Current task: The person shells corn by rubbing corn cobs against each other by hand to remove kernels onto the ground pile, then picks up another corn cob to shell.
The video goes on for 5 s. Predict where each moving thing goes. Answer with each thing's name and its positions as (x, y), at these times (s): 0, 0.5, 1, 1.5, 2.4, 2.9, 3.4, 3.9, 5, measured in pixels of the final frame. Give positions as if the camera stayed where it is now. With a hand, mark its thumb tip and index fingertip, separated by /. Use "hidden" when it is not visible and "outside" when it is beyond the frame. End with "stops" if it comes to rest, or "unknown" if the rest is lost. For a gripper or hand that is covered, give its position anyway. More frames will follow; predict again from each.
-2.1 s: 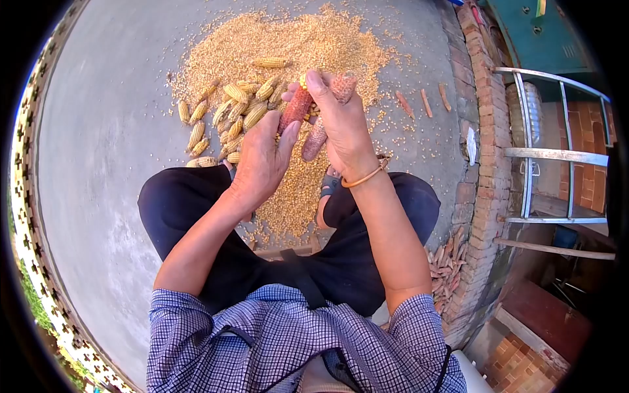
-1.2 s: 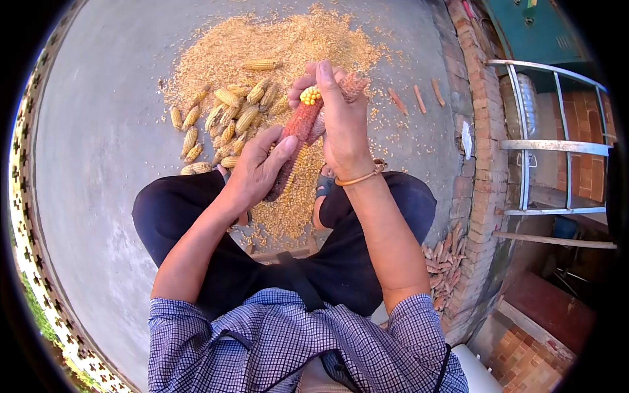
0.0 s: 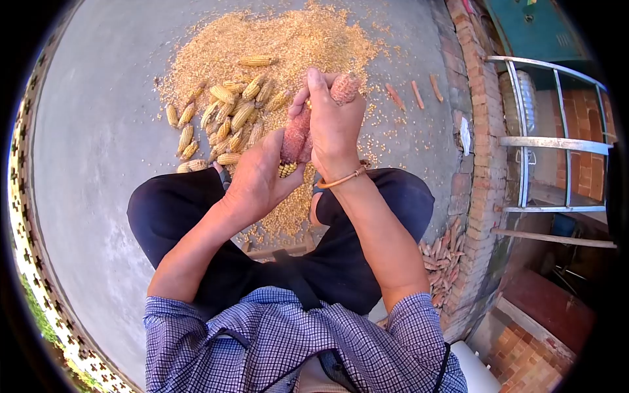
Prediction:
large red corn cob with a dark patch: (293, 145) (291, 140) (300, 143) (288, 134) (277, 134) (265, 122) (267, 123) (281, 110) (205, 120)
slim bare pink corn cob: (328, 112) (331, 113) (342, 105) (336, 116) (345, 115) (339, 113) (334, 119) (352, 114) (328, 131)
left hand: (299, 166)/(289, 138) (304, 175)/(291, 134) (306, 182)/(297, 144) (289, 167)/(284, 126) (290, 176)/(290, 137) (269, 148)/(256, 103) (268, 148)/(257, 108) (266, 152)/(261, 105) (173, 102)/(212, 74)
right hand: (313, 70)/(306, 81) (331, 58)/(316, 70) (325, 65)/(318, 75) (330, 59)/(317, 73) (328, 74)/(305, 72) (311, 87)/(294, 73) (314, 89)/(295, 74) (340, 72)/(335, 60) (283, 140)/(274, 121)

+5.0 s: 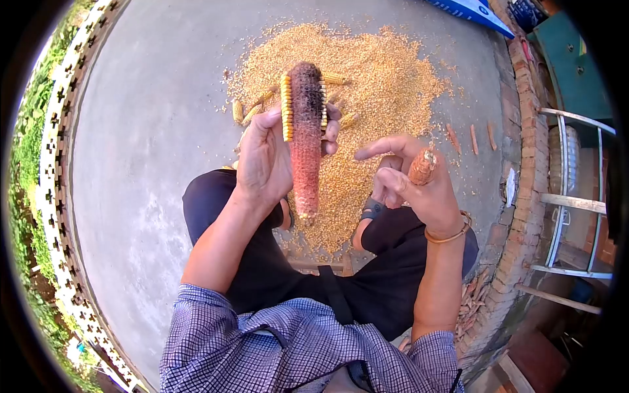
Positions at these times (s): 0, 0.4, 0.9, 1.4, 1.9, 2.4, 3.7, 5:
large red corn cob with a dark patch: (306, 136) (312, 147) (326, 165) (352, 162) (361, 150) (378, 168) (372, 157) (370, 157)
slim bare pink corn cob: (417, 175) (408, 167) (405, 165) (414, 165) (411, 160) (423, 151) (407, 145) (405, 151)
left hand: (277, 109)/(320, 94) (293, 113)/(338, 106) (318, 128)/(367, 139) (341, 136)/(365, 142) (366, 171)/(356, 170) (378, 182)/(363, 182) (366, 160)/(369, 178) (372, 172)/(367, 162)
right hand: (377, 174)/(371, 154) (388, 134)/(383, 125) (389, 131)/(378, 120) (394, 132)/(386, 112) (415, 119)/(397, 104) (418, 113)/(402, 119) (400, 110)/(387, 119) (395, 122)/(385, 135)

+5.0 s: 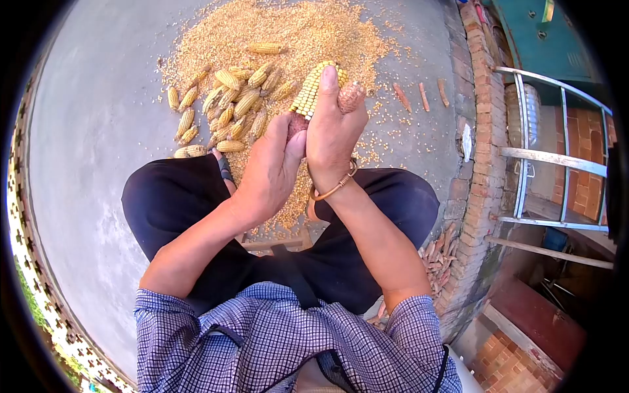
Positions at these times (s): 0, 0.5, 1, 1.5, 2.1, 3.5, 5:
large red corn cob with a dark patch: (302, 118) (299, 120) (303, 125) (290, 122) (279, 126) (296, 136) (284, 141)
slim bare pink corn cob: (343, 106) (349, 110) (352, 115) (336, 117) (333, 121) (338, 125) (342, 122)
left hand: (306, 134)/(300, 124) (273, 112)/(318, 138) (302, 131)/(319, 146) (279, 111)/(301, 131) (293, 143)/(273, 107) (292, 115)/(307, 138) (264, 106)/(321, 127)
right hand: (327, 74)/(318, 91) (342, 67)/(319, 73) (329, 73)/(327, 90) (318, 75)/(311, 65) (331, 74)/(308, 68) (311, 88)/(308, 74) (314, 94)/(306, 79)

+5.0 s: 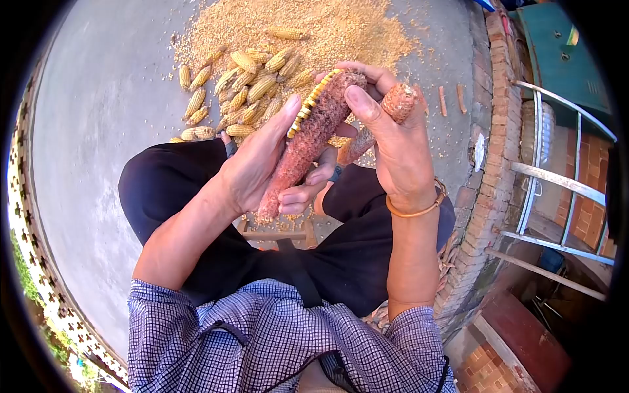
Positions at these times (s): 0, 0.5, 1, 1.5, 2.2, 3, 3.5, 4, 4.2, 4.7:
large red corn cob with a dark patch: (310, 138) (308, 137) (311, 125) (310, 136) (322, 139) (322, 134) (316, 140) (310, 140) (315, 142) (328, 139)
slim bare pink corn cob: (377, 126) (372, 129) (366, 126) (370, 122) (375, 120) (381, 122) (373, 121) (367, 123) (376, 121) (398, 122)
left hand: (290, 96)/(349, 126) (292, 92)/(343, 131) (316, 120)/(333, 124) (286, 94)/(327, 101) (254, 74)/(325, 88) (263, 77)/(321, 88) (275, 91)/(318, 97) (285, 85)/(324, 101) (281, 83)/(321, 92) (301, 90)/(353, 111)
right hand: (352, 91)/(341, 71) (343, 92)/(335, 70) (344, 93)/(332, 62) (351, 89)/(348, 60) (364, 81)/(357, 59) (378, 85)/(362, 48) (346, 92)/(347, 66) (319, 100)/(333, 74) (337, 92)/(340, 71) (386, 89)/(366, 49)

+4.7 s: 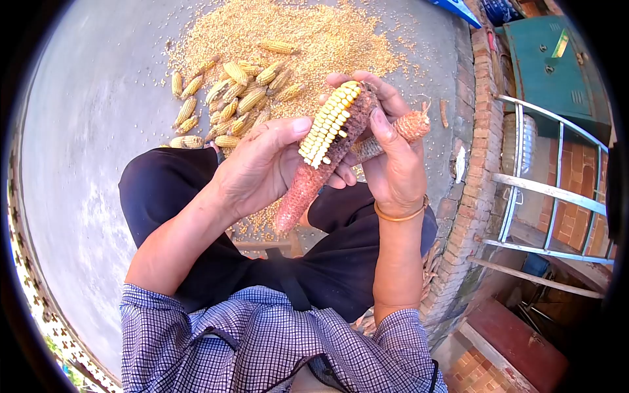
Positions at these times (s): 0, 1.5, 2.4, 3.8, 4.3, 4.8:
large red corn cob with a dark patch: (323, 152) (475, 237) (433, 335) (450, 344) (445, 354) (446, 352)
slim bare pink corn cob: (385, 139) (460, 274) (427, 345) (430, 359) (445, 363) (435, 360)
left hand: (302, 108)/(345, 128) (495, 223)/(489, 217) (423, 333)/(436, 321) (446, 345)/(441, 342) (443, 361)/(442, 355) (439, 355)/(443, 346)
right hand: (376, 110)/(360, 73) (491, 255)/(480, 224) (443, 346)/(444, 338) (449, 356)/(446, 354) (457, 359)/(456, 352) (452, 361)/(450, 357)

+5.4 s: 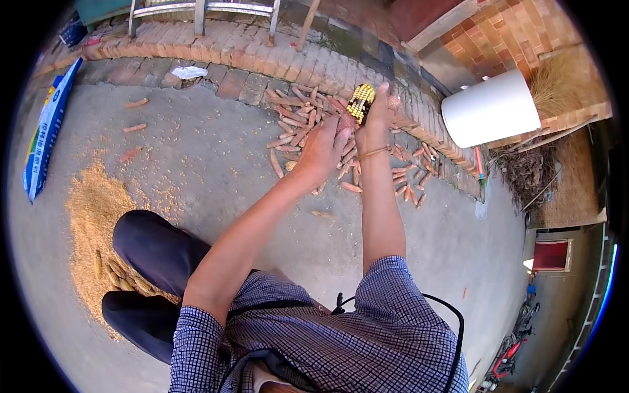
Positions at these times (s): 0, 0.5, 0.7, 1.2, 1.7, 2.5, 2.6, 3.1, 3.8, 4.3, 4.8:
large red corn cob with a dark patch: (352, 118) (345, 117) (355, 120) (352, 111) (361, 126) (358, 122) (359, 122) (360, 124) (348, 124) (361, 127) (356, 128)
slim bare pink corn cob: (387, 108) (374, 114) (385, 118) (398, 131) (394, 114) (387, 112) (390, 111) (394, 110) (374, 109) (393, 113) (393, 128)
left hand: (347, 131)/(341, 124) (332, 145)/(331, 129) (339, 144)/(337, 123) (345, 132)/(339, 122) (338, 158)/(345, 126) (334, 151)/(346, 123) (336, 150)/(347, 122) (348, 143)/(349, 120) (333, 148)/(334, 124) (350, 147)/(352, 124) (347, 141)/(354, 143)
right hand: (383, 86)/(368, 93) (362, 94)/(354, 98) (378, 94)/(363, 103) (403, 106)/(400, 109) (383, 95)/(380, 96) (372, 97)/(372, 101) (376, 95)/(377, 100) (384, 93)/(384, 96) (359, 94)/(358, 97) (379, 97)/(381, 102) (392, 110)/(393, 113)

